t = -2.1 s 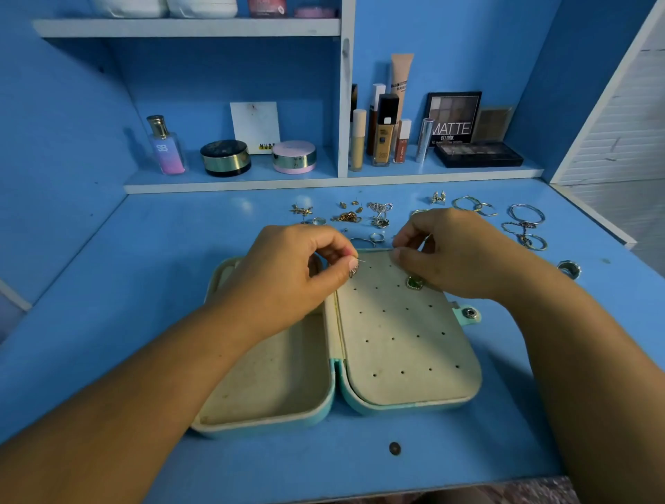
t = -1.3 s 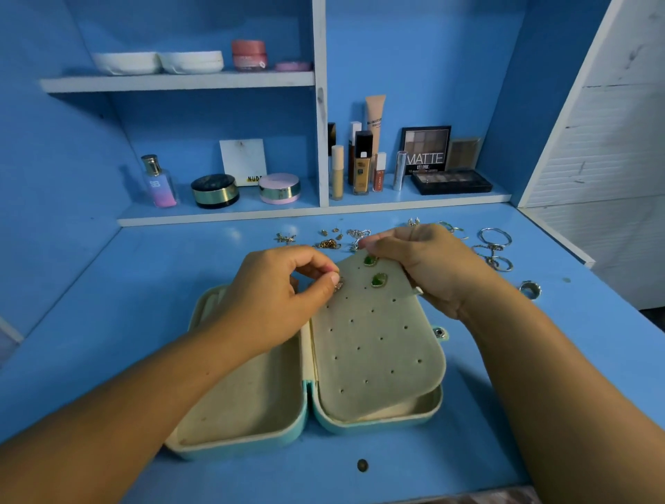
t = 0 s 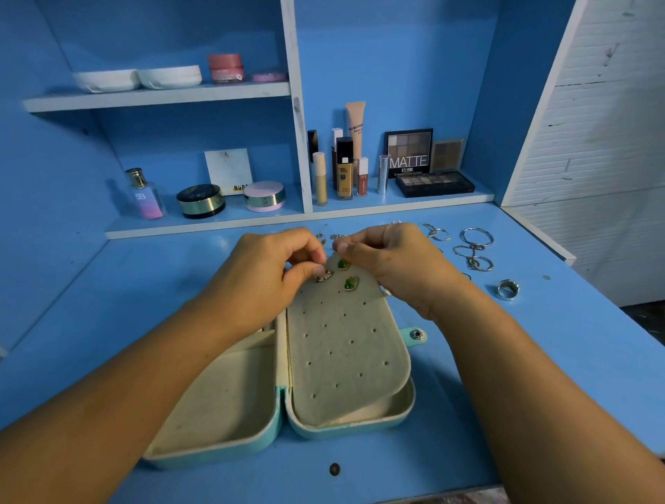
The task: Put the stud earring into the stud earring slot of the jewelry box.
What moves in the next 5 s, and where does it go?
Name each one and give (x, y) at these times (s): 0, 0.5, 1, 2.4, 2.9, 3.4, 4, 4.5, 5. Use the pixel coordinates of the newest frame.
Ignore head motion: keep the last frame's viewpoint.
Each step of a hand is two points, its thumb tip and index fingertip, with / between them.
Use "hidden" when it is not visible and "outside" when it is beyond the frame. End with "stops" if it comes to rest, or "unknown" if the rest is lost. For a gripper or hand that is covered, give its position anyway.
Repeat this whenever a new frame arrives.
perforated earring panel of jewelry box: (346, 341) (347, 341) (339, 332) (297, 326) (300, 326) (300, 327) (303, 328) stops
tiny earring back: hidden hidden hidden (362, 271) (320, 234) (293, 245) hidden hidden hidden
left hand: (322, 266)/(329, 260) (318, 279)/(334, 266) (324, 266)/(325, 242) (286, 262)/(287, 244) (275, 266)/(284, 247) (279, 264)/(289, 242) stops
right hand: (337, 243)/(333, 249) (337, 245)/(333, 252) (341, 224)/(322, 235) (362, 269)/(361, 265) (325, 235)/(323, 241) (292, 250)/(285, 257) (296, 238)/(284, 259) (284, 254)/(284, 263) (288, 254)/(287, 266)

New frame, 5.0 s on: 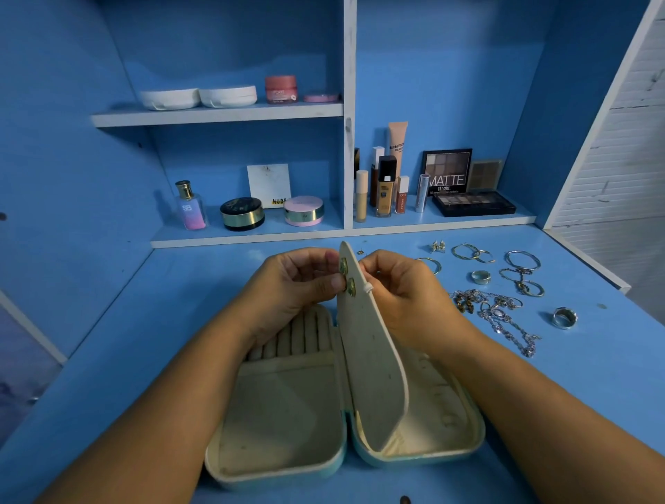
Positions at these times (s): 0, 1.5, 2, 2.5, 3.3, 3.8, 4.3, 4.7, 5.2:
perforated earring panel of jewelry box: (372, 351) (411, 377) stops
butterfly stud earring: hidden hidden hidden (295, 284) (336, 308) (373, 328) (369, 326) (380, 330) (389, 335)
left hand: (340, 285)/(347, 264) (306, 276)/(298, 265) (312, 278)/(310, 276) (299, 275)/(295, 277) (379, 336)/(383, 326) (376, 331)/(382, 322) (369, 325)/(370, 327) (375, 316)/(383, 319) (392, 321)/(399, 327)
right hand: (348, 274)/(347, 286) (390, 301)/(383, 298) (392, 301)/(383, 299) (393, 301)/(383, 299) (405, 291)/(394, 288) (405, 295)/(414, 309) (405, 289)/(403, 298) (404, 291)/(394, 294) (401, 288)/(390, 286)

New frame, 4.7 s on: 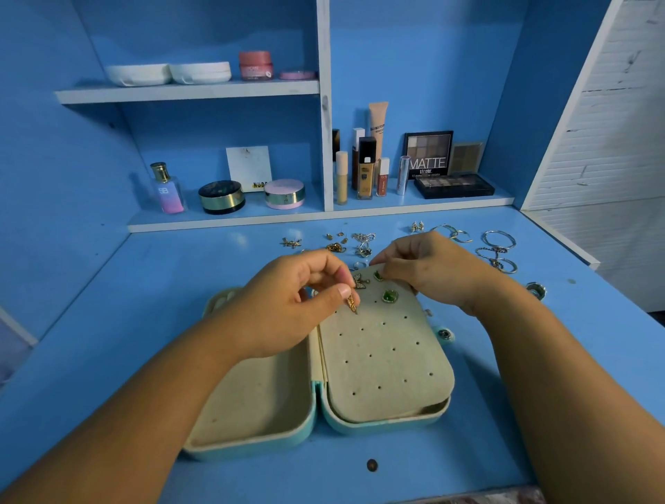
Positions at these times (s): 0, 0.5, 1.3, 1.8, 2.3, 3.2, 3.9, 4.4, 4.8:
perforated earring panel of jewelry box: (384, 346) (382, 347) (377, 348) (377, 347) (377, 346) (377, 327) (339, 321) (326, 323) (328, 322)
butterfly stud earring: (361, 281) hidden hidden hidden hidden (345, 263) hidden hidden hidden
butterfly stud earring: (351, 303) (362, 310) (364, 308) (362, 307) (364, 306) (353, 287) (321, 283) hidden hidden
left hand: (347, 290)/(354, 293) (365, 296)/(371, 302) (374, 289)/(370, 303) (370, 287)/(364, 305) (378, 294)/(381, 291) (361, 283)/(360, 219) (315, 288)/(318, 233) (309, 283)/(314, 240) (307, 284)/(310, 244)
right hand: (378, 268)/(369, 271) (375, 265)/(364, 263) (374, 263)/(365, 258) (374, 263)/(365, 258) (372, 261)/(365, 256) (375, 236)/(364, 229) (408, 251)/(405, 250) (395, 262)/(397, 264) (396, 255)/(401, 255)

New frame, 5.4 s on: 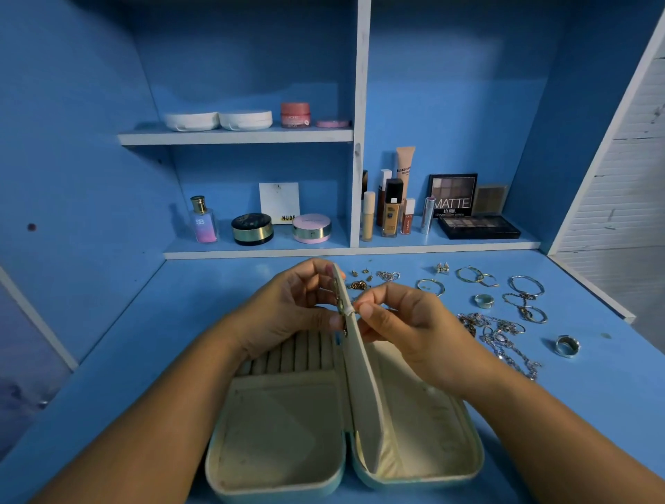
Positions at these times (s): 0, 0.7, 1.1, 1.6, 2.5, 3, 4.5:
right hand: (360, 308)/(352, 315) (361, 312)/(351, 322) (360, 322)/(352, 323) (367, 361)/(370, 362) (366, 317)/(368, 323) (360, 320)/(354, 322) (355, 314)/(352, 326)

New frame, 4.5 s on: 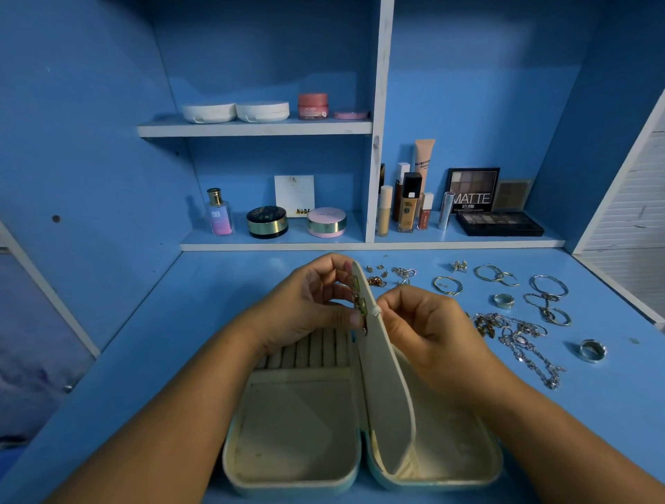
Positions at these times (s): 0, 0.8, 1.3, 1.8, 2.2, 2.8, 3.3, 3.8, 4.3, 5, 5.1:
perforated earring panel of jewelry box: (386, 369) (424, 378) (427, 398) stops
butterfly stud earring: hidden (393, 309) (403, 331) stops
butterfly stud earring: hidden (401, 331) (410, 353) stops
star-shaped stud earring: hidden (336, 274) (336, 274) (336, 274) (336, 274) (332, 271) (393, 303) (393, 357) (401, 349) (387, 339) (380, 332)
left hand: (362, 321)/(362, 278) (392, 365)/(398, 297) (388, 366)/(385, 306) (386, 362)/(383, 303) (385, 359)/(376, 298) (383, 359)/(371, 300) (383, 360)/(372, 305) (385, 366)/(385, 329) (409, 355)/(409, 342) (389, 331)/(392, 336) (383, 324)/(383, 328)
right hand: (373, 313)/(369, 325) (433, 289)/(401, 282) (423, 324)/(412, 322) (416, 334)/(406, 324) (388, 287)/(382, 285) (334, 265)/(336, 263) (396, 300)/(395, 308) (458, 297)/(450, 296) (427, 311)/(418, 304) (433, 313)/(432, 317) (428, 316)/(428, 320)

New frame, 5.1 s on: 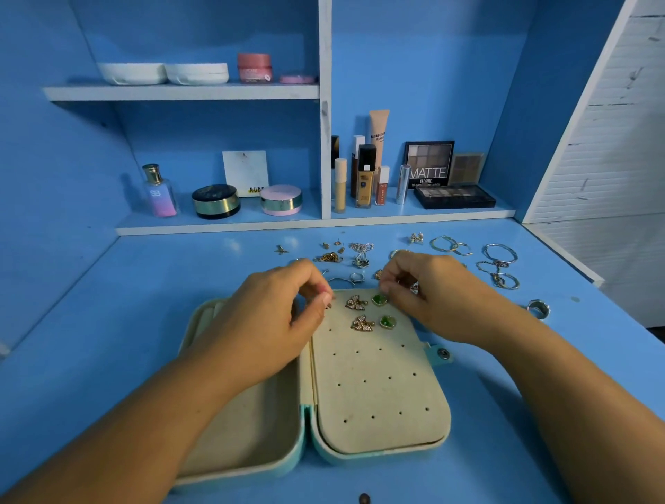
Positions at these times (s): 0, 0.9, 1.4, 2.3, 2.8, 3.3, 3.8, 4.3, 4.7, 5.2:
perforated earring panel of jewelry box: (378, 371) (378, 371) (378, 371) (378, 371) (378, 370) (370, 345) (323, 345) (311, 343) (329, 345) (323, 343)
butterfly stud earring: (355, 302) (355, 302) (355, 302) (355, 302) (355, 302) (345, 282) hidden hidden hidden hidden
butterfly stud earring: (362, 324) (362, 324) (362, 324) (362, 324) (362, 324) (350, 301) hidden hidden hidden hidden
tiny earring back: hidden hidden hidden hidden hidden hidden (356, 268) (359, 323) (357, 318) hidden
left hand: (331, 296)/(332, 300) (323, 303)/(323, 302) (323, 305)/(325, 306) (316, 286)/(325, 283) (336, 301)/(334, 282) (325, 296)/(344, 275) (312, 299)/(318, 276) (304, 297)/(309, 277) (309, 295)/(314, 272) (308, 295)/(313, 273)
right hand: (381, 286)/(381, 290) (380, 283)/(380, 288) (379, 284)/(380, 290) (379, 279)/(380, 286) (385, 275)/(385, 291) (399, 234)/(389, 241) (359, 271)/(361, 275) (360, 321)/(354, 318) (360, 320)/(352, 316) (368, 324)/(370, 327)

